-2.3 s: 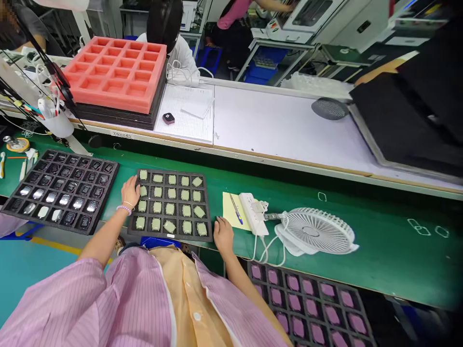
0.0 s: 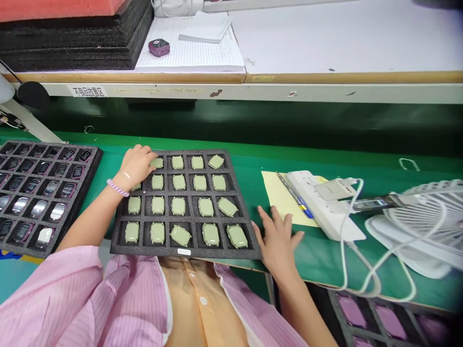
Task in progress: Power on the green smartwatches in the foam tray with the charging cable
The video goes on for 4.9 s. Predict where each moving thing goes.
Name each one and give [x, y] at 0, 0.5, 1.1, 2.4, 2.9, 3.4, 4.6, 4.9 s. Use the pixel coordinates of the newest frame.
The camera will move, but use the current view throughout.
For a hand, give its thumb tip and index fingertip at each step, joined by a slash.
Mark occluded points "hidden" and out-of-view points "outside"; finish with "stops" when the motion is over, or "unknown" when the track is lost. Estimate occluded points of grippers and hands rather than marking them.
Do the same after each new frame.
green smartwatch: [227, 206] [227, 206] [227, 206] [227, 206] [227, 206] [227, 206] [227, 204] [243, 222]
left hand: [152, 169]/[152, 158] [156, 165]/[158, 167] [135, 165]/[140, 154] unknown
right hand: [254, 222]/[253, 208] [185, 165]/[187, 161] [178, 169]/[171, 160] [187, 165]/[171, 161] [217, 169]/[220, 159] [229, 179]/[226, 164] [234, 207]/[242, 211] [230, 237]/[245, 230]

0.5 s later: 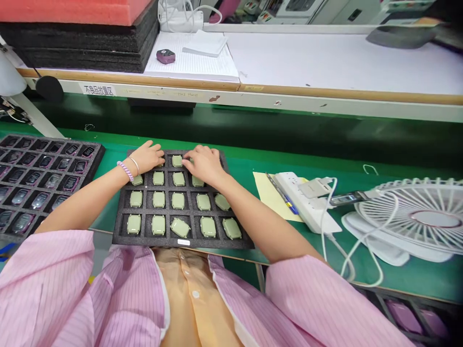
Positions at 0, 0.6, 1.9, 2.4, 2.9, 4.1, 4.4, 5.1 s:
green smartwatch: [213, 161] [213, 161] [213, 161] [215, 162] [228, 171] stops
green smartwatch: [180, 227] [180, 227] [180, 227] [180, 227] [180, 227] [184, 227] [183, 226] [193, 242]
green smartwatch: [222, 201] [222, 201] [222, 201] [222, 201] [222, 201] [223, 200] [238, 217] [238, 217]
left hand: [157, 162]/[158, 165] [137, 162]/[141, 153] unknown
right hand: [184, 163]/[186, 160] [177, 167]/[171, 159] [187, 163]/[170, 160] [213, 168]/[216, 160] [224, 177]/[221, 164] [230, 202]/[236, 207] [225, 230]/[239, 225] [241, 218]/[239, 209]

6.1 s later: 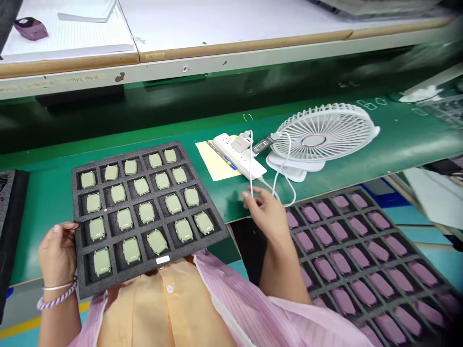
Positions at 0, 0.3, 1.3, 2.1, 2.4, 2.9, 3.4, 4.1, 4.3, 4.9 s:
white charging cable: [251, 173] [244, 185] [249, 161] [166, 121] [164, 142] [155, 159] [153, 153] [152, 149] [151, 150] [146, 153]
second white charging cable: hidden hidden [217, 229] [215, 216] [224, 200] [257, 168] [250, 165] [214, 185] [218, 189] [213, 180]
left hand: [62, 226]/[69, 228] [69, 219]/[67, 226] [229, 240]/[217, 217] [194, 178]/[187, 177] [170, 165]/[164, 163] [74, 180]/[76, 169] [89, 187]/[92, 185] [89, 182]/[87, 169] [80, 174]/[84, 169] [83, 173]/[88, 176]
right hand: [240, 191]/[246, 190] [243, 225]/[238, 234] [281, 110]/[255, 108] [192, 191]/[176, 177] [233, 195]/[220, 198] [240, 173]/[251, 167] [233, 170]/[246, 168] [180, 159]/[179, 157] [181, 160]/[176, 157] [180, 152]/[176, 153]

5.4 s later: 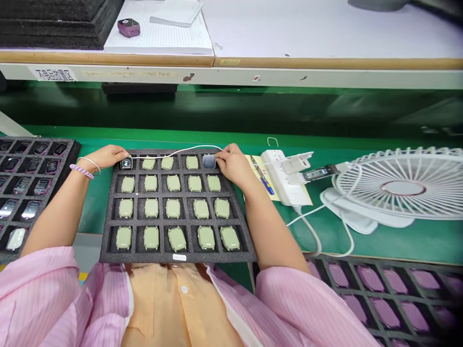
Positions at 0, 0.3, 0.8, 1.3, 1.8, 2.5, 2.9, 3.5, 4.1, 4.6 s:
white charging cable: [190, 148] [188, 150] [199, 144] [201, 143] [184, 148] [184, 147] [168, 150] hidden hidden hidden
second white charging cable: [245, 198] [243, 196] [246, 199] [256, 208] hidden hidden hidden hidden hidden hidden
green smartwatch: [127, 163] [126, 163] [126, 163] [126, 163] [126, 163] [126, 163] hidden hidden [146, 149] [146, 145]
green smartwatch: [167, 163] [167, 163] [167, 163] [167, 163] [167, 163] [167, 163] [153, 166] [153, 164] hidden hidden
green smartwatch: [209, 161] [209, 161] [209, 162] [209, 162] [209, 162] [209, 161] [208, 160] [213, 152] [205, 151] [210, 152]
left hand: [127, 155]/[125, 158] [129, 153]/[126, 153] [148, 167]/[150, 161] [147, 153]/[150, 152] [146, 156]/[157, 153] [150, 171]/[164, 169] [147, 162]/[155, 150] [149, 170]/[157, 163] [143, 144]/[150, 144] [143, 147]/[149, 139]
right hand: [216, 159]/[210, 158] [214, 158]/[211, 156] [213, 164]/[209, 162] [234, 167]/[235, 165] [204, 166]/[213, 164] [204, 167]/[209, 159] [204, 167]/[207, 161] [213, 145]/[206, 138] [206, 149]/[201, 141] [210, 148]/[204, 142]

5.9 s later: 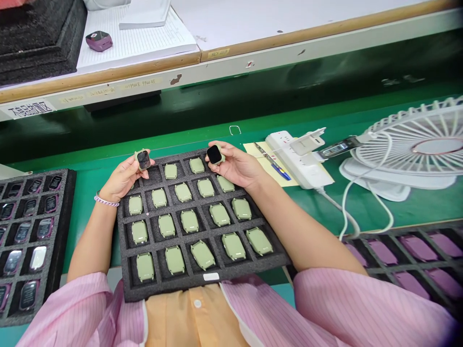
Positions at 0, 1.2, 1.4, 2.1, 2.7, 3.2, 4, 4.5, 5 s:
right hand: [217, 151]/[206, 145] [218, 153]/[207, 146] [218, 153]/[207, 145] [218, 153]/[207, 146] [218, 154]/[206, 146] [217, 153]/[206, 146] [216, 154]/[206, 146] [216, 154]/[205, 146] [207, 162]/[204, 147]

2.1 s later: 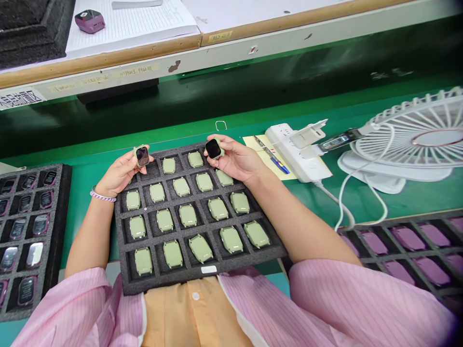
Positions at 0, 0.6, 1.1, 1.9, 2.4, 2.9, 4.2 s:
green smartwatch: [142, 156] [142, 156] [143, 156] [143, 157] [144, 158] [142, 154] [124, 176]
left hand: [138, 158]/[145, 147] [139, 158]/[145, 147] [139, 159]/[146, 148] [140, 159]/[147, 148] [140, 160]/[148, 149] [139, 160]/[147, 143] [174, 164]/[165, 150]
right hand: [217, 146]/[205, 139] [217, 146]/[205, 139] [216, 146]/[204, 139] [215, 147]/[204, 140] [215, 147]/[204, 139] [205, 156]/[203, 140] [183, 159]/[182, 166]

